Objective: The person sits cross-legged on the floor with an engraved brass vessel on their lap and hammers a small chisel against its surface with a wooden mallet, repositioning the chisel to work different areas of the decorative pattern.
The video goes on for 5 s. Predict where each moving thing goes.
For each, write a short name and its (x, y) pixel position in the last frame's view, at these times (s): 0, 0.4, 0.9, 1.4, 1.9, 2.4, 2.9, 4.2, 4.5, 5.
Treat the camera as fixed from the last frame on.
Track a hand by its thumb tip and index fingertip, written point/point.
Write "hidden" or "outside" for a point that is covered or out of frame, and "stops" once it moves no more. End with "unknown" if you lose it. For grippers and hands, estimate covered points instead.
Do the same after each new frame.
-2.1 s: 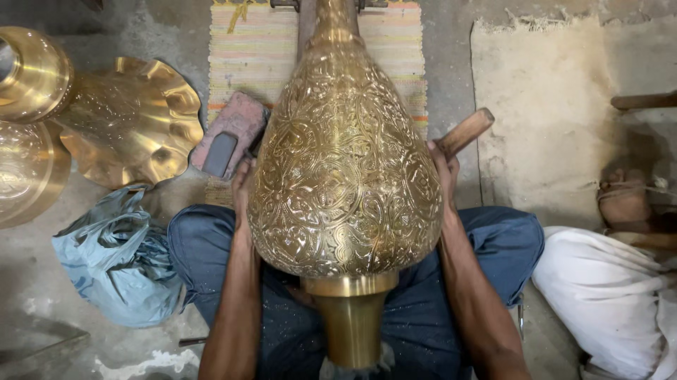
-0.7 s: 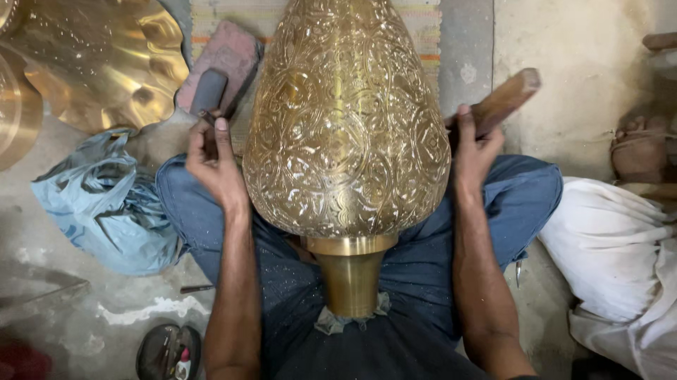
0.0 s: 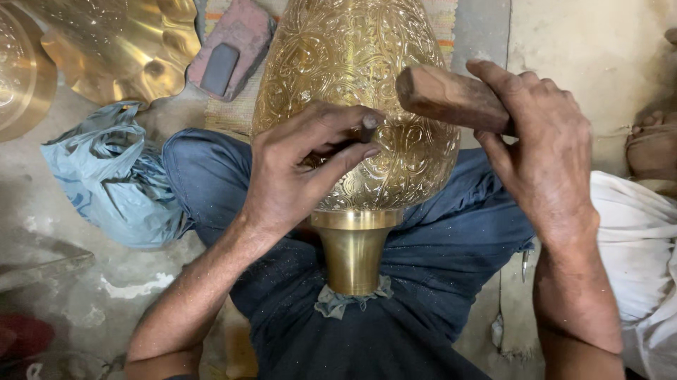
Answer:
wooden mallet stick: (481, 106) (485, 95) (528, 92) (518, 88) (522, 85) (489, 110) (491, 112) (495, 115) (537, 87) (534, 91)
small metal chisel: (365, 129) (369, 136) (369, 139) (371, 137) (373, 135) (373, 137) (371, 141) (373, 139) (377, 139) (379, 138)
left hand: (365, 152)/(362, 115) (367, 153)/(366, 125) stops
right hand: (482, 137)/(481, 66) (484, 108)/(481, 62) (498, 107)/(516, 73) (495, 120)/(506, 86) (500, 115)/(513, 81) (491, 121)/(498, 96) (498, 122)/(511, 92) (496, 125)/(507, 90) (487, 119)/(511, 95) (487, 120)/(515, 95)

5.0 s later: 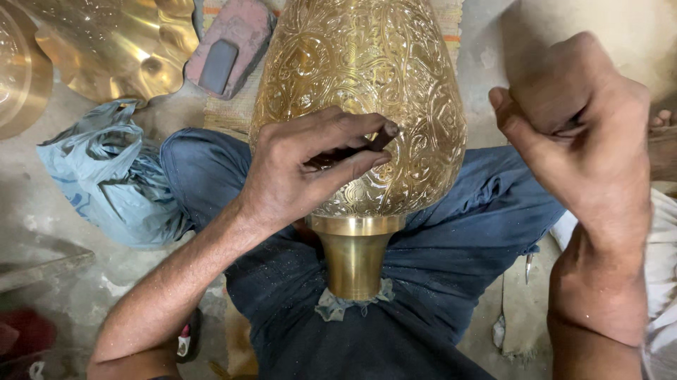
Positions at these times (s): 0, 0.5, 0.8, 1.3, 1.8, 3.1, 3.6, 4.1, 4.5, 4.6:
wooden mallet stick: (550, 90) (540, 88) (504, 122) (490, 100) (471, 42) (468, 74) (471, 78) (468, 75) (467, 83) (472, 72)
small metal chisel: (384, 137) (387, 138) (384, 142) (352, 136) (362, 136) hidden hidden (351, 148) stops
left hand: (374, 160)/(376, 124) (374, 161)/(379, 128) (378, 159)/(385, 124) (366, 148)/(351, 121) (372, 147)/(356, 121) (364, 155)/(349, 132) (361, 157)/(345, 132) (360, 159)/(342, 130) (358, 157)/(346, 132) (360, 157)/(348, 136)
right hand: (498, 120)/(529, 93) (507, 139)/(519, 102) (500, 130)/(516, 100) (492, 101)/(499, 80) (508, 49)/(497, 7) (484, 80)/(497, 40) (486, 88)/(489, 45) (483, 77)/(487, 37) (493, 82)/(498, 50) (481, 81)/(494, 43)

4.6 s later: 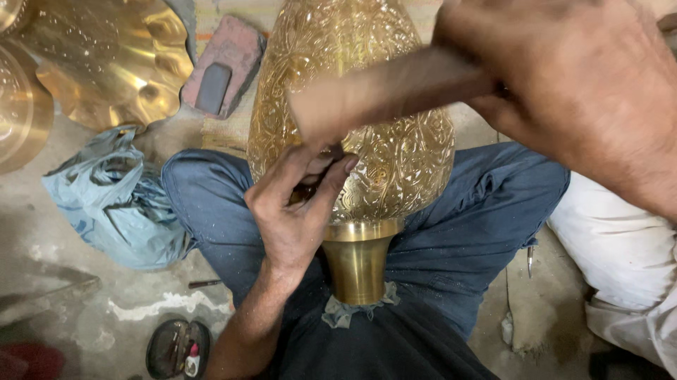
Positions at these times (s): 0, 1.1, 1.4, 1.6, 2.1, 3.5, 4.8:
engraved brass vessel: (351, 118) (351, 118) (351, 118) (351, 118) (351, 118) (348, 137) (342, 117)
wooden mallet stick: (444, 76) (443, 97) (442, 94) (438, 105) (442, 102) (468, 102) (479, 92)
small metal chisel: (335, 153) (339, 158) (340, 160) (331, 160) (309, 159) (252, 112) (328, 154)
left hand: (345, 164)/(332, 145) (350, 167)/(334, 153) (347, 170)/(331, 154) (342, 171)/(328, 157) (313, 167)/(303, 154) (256, 100)/(269, 94) (340, 166)/(320, 142)
right hand: (454, 84)/(463, 47) (461, 105)/(459, 61) (453, 109)/(463, 66) (460, 106)/(460, 63) (472, 92)/(473, 68) (424, 103)/(411, 97) (452, 104)/(480, 89)

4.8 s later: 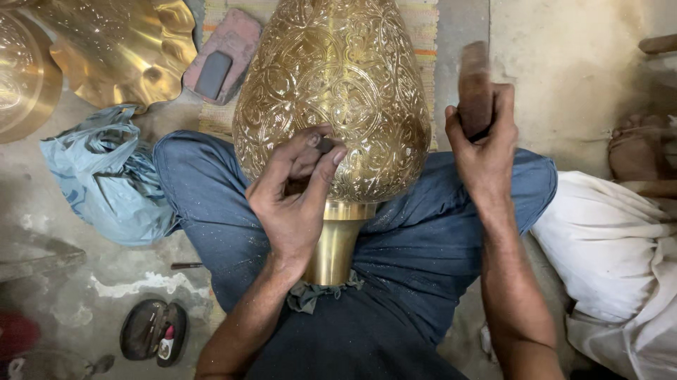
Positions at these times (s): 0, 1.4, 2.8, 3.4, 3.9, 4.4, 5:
wooden mallet stick: (476, 100) (431, 99) (418, 106) (415, 91) (415, 115) stops
small metal chisel: (322, 144) (320, 149) hidden (315, 159) hidden hidden hidden
left hand: (333, 156)/(314, 131) (332, 159)/(305, 137) (330, 167)/(307, 156) (332, 167)/(307, 155) (327, 172)/(306, 165) (331, 174)/(307, 163) (333, 176)/(306, 167)
right hand: (450, 110)/(477, 97) (460, 59)/(451, 40) (451, 75)/(445, 52) (465, 88)/(442, 63) (457, 106)/(441, 67) unknown

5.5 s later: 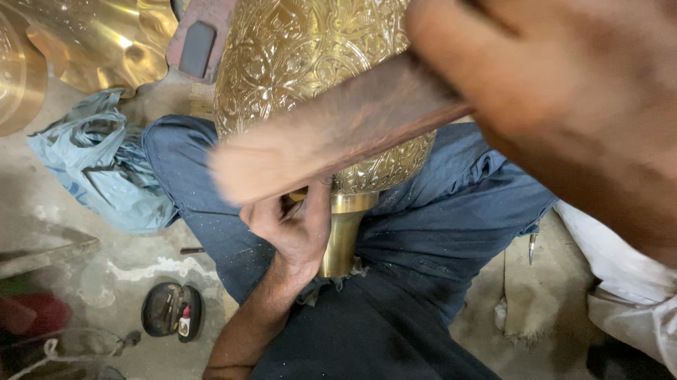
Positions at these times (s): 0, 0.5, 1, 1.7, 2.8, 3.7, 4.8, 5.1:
wooden mallet stick: (402, 100) (408, 90) (392, 112) (404, 100) (427, 114) (437, 120) (459, 103) (446, 114)
left hand: (324, 161)/(302, 151) (330, 166)/(299, 159) (328, 169)/(299, 158) (333, 168)/(302, 158) (331, 169)/(306, 156) (328, 175)/(307, 153) (332, 177)/(312, 164) (331, 181)/(312, 171)
right hand: (469, 70)/(456, 46) (451, 87)/(417, 24) (455, 98)/(440, 52) (479, 98)/(449, 43) (471, 92)/(459, 59) (483, 110)/(476, 67) (474, 92)/(476, 64) (471, 94)/(473, 71)

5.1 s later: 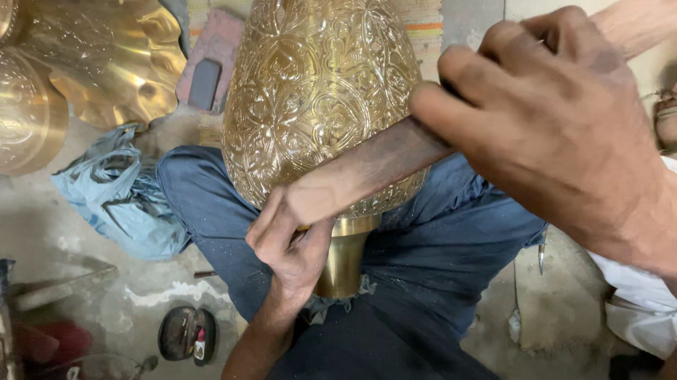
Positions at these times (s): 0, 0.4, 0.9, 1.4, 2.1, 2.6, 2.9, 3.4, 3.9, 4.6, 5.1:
wooden mallet stick: (434, 137) (429, 139) (445, 104) (415, 128) (394, 185) (398, 168) (393, 163) (385, 160) (389, 182) (390, 169) (394, 179)
left hand: (332, 201)/(313, 193) (335, 201)/(319, 190) (286, 211)/(253, 199) (330, 203)/(302, 194) (327, 202)/(302, 193) (327, 204)/(302, 192) (329, 200)/(301, 190) (324, 214)/(294, 189) (325, 228)/(304, 194) (328, 208)/(306, 195) (332, 207)/(308, 192)
right hand: (456, 118)/(454, 98) (454, 122)/(444, 90) (469, 114)/(454, 69) (430, 113)/(418, 92) (438, 135)/(403, 118) (438, 117)/(429, 104) (448, 117)/(447, 111) (421, 132)/(413, 106) (429, 148)/(419, 117) (426, 136)/(421, 115) (437, 147)/(420, 121)

